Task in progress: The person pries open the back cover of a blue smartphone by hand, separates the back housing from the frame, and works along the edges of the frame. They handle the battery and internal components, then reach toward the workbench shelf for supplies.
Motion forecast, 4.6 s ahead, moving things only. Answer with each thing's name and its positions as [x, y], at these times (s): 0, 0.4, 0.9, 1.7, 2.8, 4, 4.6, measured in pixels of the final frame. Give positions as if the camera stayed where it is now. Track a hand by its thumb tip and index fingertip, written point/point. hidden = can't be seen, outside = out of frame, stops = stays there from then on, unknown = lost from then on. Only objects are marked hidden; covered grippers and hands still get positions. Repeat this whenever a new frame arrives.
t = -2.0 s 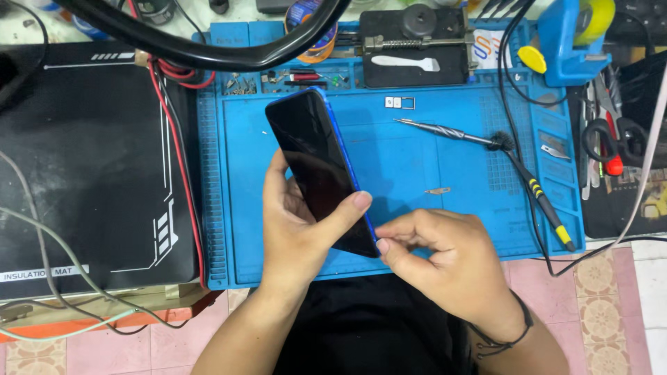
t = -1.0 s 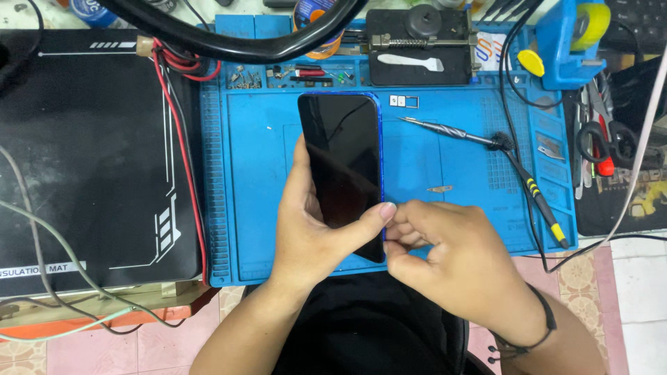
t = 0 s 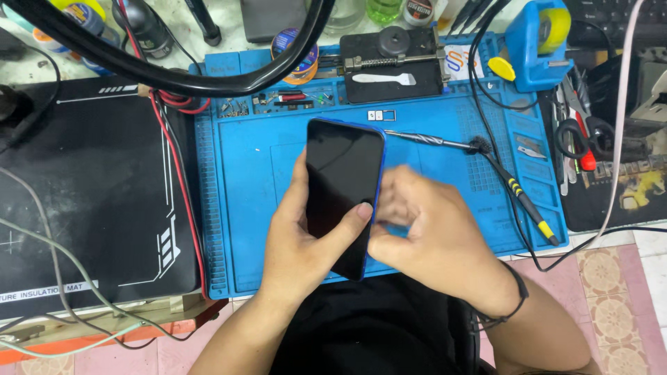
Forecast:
smartphone body: [344, 196] [355, 202] [364, 207] [381, 219] [378, 203] [392, 191] [389, 191]
left hand: [366, 211]/[320, 141] [379, 225]/[334, 144] [393, 239]/[352, 151] [378, 276]/[368, 180] [399, 283]/[371, 204] [384, 297]/[382, 231] [384, 291]/[373, 234]
right hand: [374, 234]/[376, 186] [387, 218]/[383, 180] [401, 192]/[395, 142] [443, 237]/[411, 200] [403, 298]/[389, 199] [392, 275]/[386, 185] [383, 281]/[388, 180]

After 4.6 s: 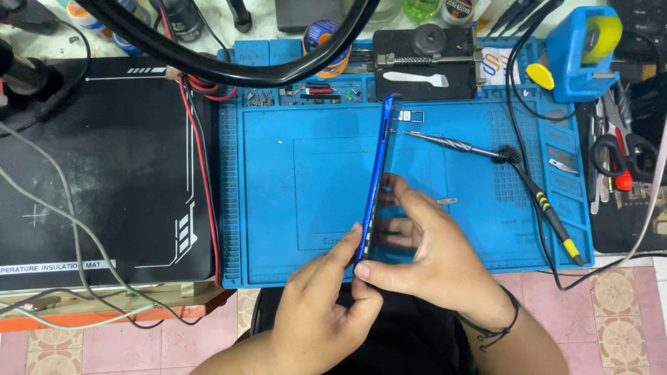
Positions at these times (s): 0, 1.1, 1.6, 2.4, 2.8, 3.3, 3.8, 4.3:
smartphone body: [377, 187] [376, 203] [375, 209] [377, 204] [373, 209] [374, 228] [362, 234] [330, 183]
blue phone back cover: [373, 187] [354, 216] [353, 233] hidden hidden hidden hidden hidden
left hand: [363, 281]/[357, 226] [349, 225]/[332, 144] [344, 233]/[329, 172] [313, 214]/[314, 196] [307, 234]/[313, 195] [302, 270]/[316, 191] [290, 200]/[301, 176] [321, 203]/[319, 176]
right hand: [362, 271]/[379, 178] [382, 291]/[404, 179] [386, 292]/[413, 182] [414, 270]/[408, 169] [424, 264]/[405, 172] [435, 264]/[398, 179] [421, 304]/[378, 198] [407, 255]/[404, 169]

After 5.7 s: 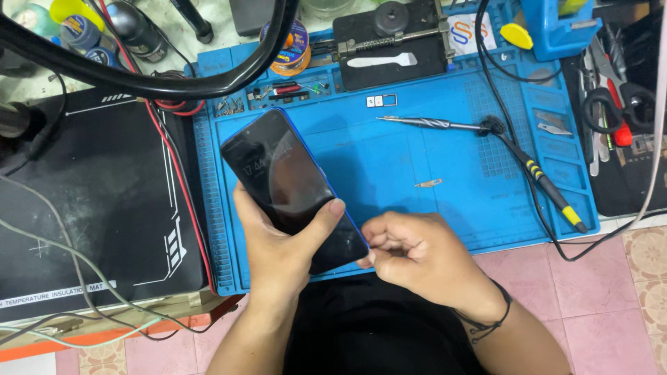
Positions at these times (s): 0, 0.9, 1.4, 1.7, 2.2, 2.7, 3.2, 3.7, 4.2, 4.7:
smartphone body: [294, 190] [316, 202] [328, 215] [329, 216] [332, 175] [315, 176] [316, 175] [318, 190] [317, 191] [328, 187]
blue phone back cover: hidden hidden hidden hidden [325, 179] [304, 176] [308, 176] [311, 191] [311, 192] [305, 206]
left hand: [337, 206]/[272, 163] [349, 227]/[303, 155] [351, 238]/[319, 160] [351, 238]/[319, 162] [350, 284]/[327, 196] [333, 277]/[309, 202] [333, 266]/[303, 202] [354, 289]/[305, 180] [326, 276]/[289, 177] [293, 217]/[257, 144]
right hand: [373, 259]/[361, 241] [358, 260]/[349, 235] [364, 254]/[362, 238] [365, 243]/[356, 231] [336, 244]/[333, 169] [321, 262]/[314, 177] [326, 257]/[330, 169] [339, 261]/[314, 197] [345, 264]/[333, 177] [361, 265]/[356, 157]

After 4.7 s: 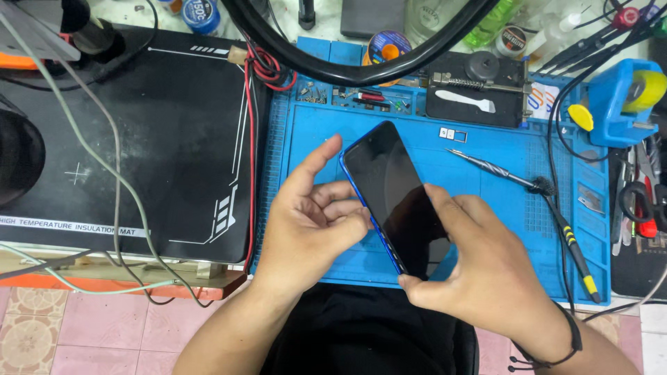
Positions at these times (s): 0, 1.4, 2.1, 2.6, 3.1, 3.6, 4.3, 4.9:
smartphone body: [398, 202] [394, 230] [415, 212] [412, 209] [390, 228] [400, 224] [418, 214] [448, 203]
blue phone back cover: [370, 214] [381, 233] [389, 238] [387, 239] [378, 235] [378, 237] [370, 230] [360, 232]
left hand: [363, 221]/[341, 143] [401, 257]/[357, 164] [356, 215]/[356, 188] [343, 213]/[345, 196] [398, 271]/[362, 183] [397, 255]/[362, 182] [377, 236]/[382, 187] [371, 255]/[345, 186]
right hand: [406, 282]/[428, 182] [418, 306]/[397, 206] [431, 281]/[446, 179] [434, 278]/[449, 185] [416, 308]/[404, 212] [419, 305]/[399, 220] [441, 283]/[415, 226] [483, 269]/[435, 219]

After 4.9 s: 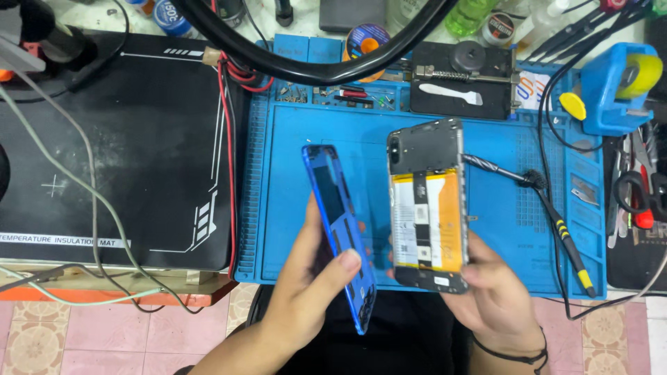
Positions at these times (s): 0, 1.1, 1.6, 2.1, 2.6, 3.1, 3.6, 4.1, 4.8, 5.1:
smartphone body: [427, 206] [389, 209] stops
blue phone back cover: [340, 237] [384, 301] [399, 306] [399, 301] [276, 223] [279, 231] [275, 240] [351, 276] [360, 279] [360, 273]
black and yellow brush: [563, 229] [563, 229] [563, 229] [563, 229] [563, 229] [601, 235] [444, 287] [470, 269] [475, 251] [434, 307]
left hand: [350, 262]/[325, 190] [349, 296]/[399, 290] [377, 302]/[403, 313] [370, 303]/[406, 305] [240, 223]/[294, 211] [239, 234]/[308, 209] [238, 259]/[317, 223] [333, 303]/[359, 236] [345, 296]/[372, 243] [345, 290]/[372, 239]
right hand: [466, 271]/[420, 220] [416, 256]/[429, 213] [422, 258]/[433, 219] [420, 254]/[429, 221] [534, 249]/[540, 252] [598, 244]/[596, 236] [428, 288]/[430, 276] [465, 274]/[458, 245] [471, 257]/[460, 229] [437, 319]/[418, 294]

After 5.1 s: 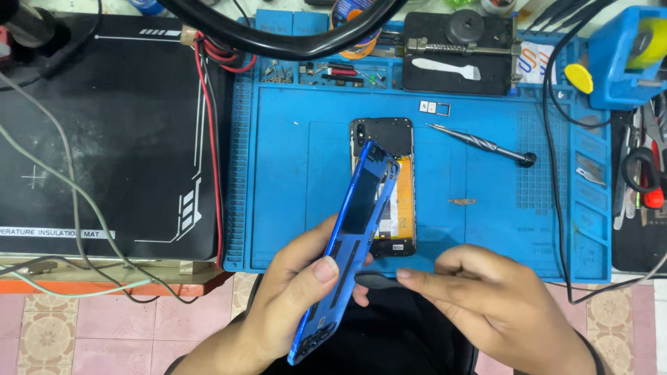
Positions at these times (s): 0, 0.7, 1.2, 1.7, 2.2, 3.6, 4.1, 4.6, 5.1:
blue phone back cover: [346, 250] [316, 236] [309, 199] [293, 211] [307, 209] [287, 209] [316, 245] [331, 241] [284, 203]
black and yellow brush: [427, 285] [510, 212] [563, 200] stops
left hand: [328, 266]/[360, 216] [288, 243]/[339, 225] [287, 198]/[319, 174] [273, 216]/[300, 178] [285, 209]/[316, 183] [252, 236]/[290, 178] [288, 238]/[344, 225] [298, 213]/[355, 214] [274, 208]/[284, 170]
right hand: [427, 296]/[407, 271] [509, 218]/[507, 196] [558, 180]/[569, 169] outside outside [477, 218]/[480, 220] [471, 222]/[477, 220] [468, 219]/[473, 216] [349, 227]/[395, 156]

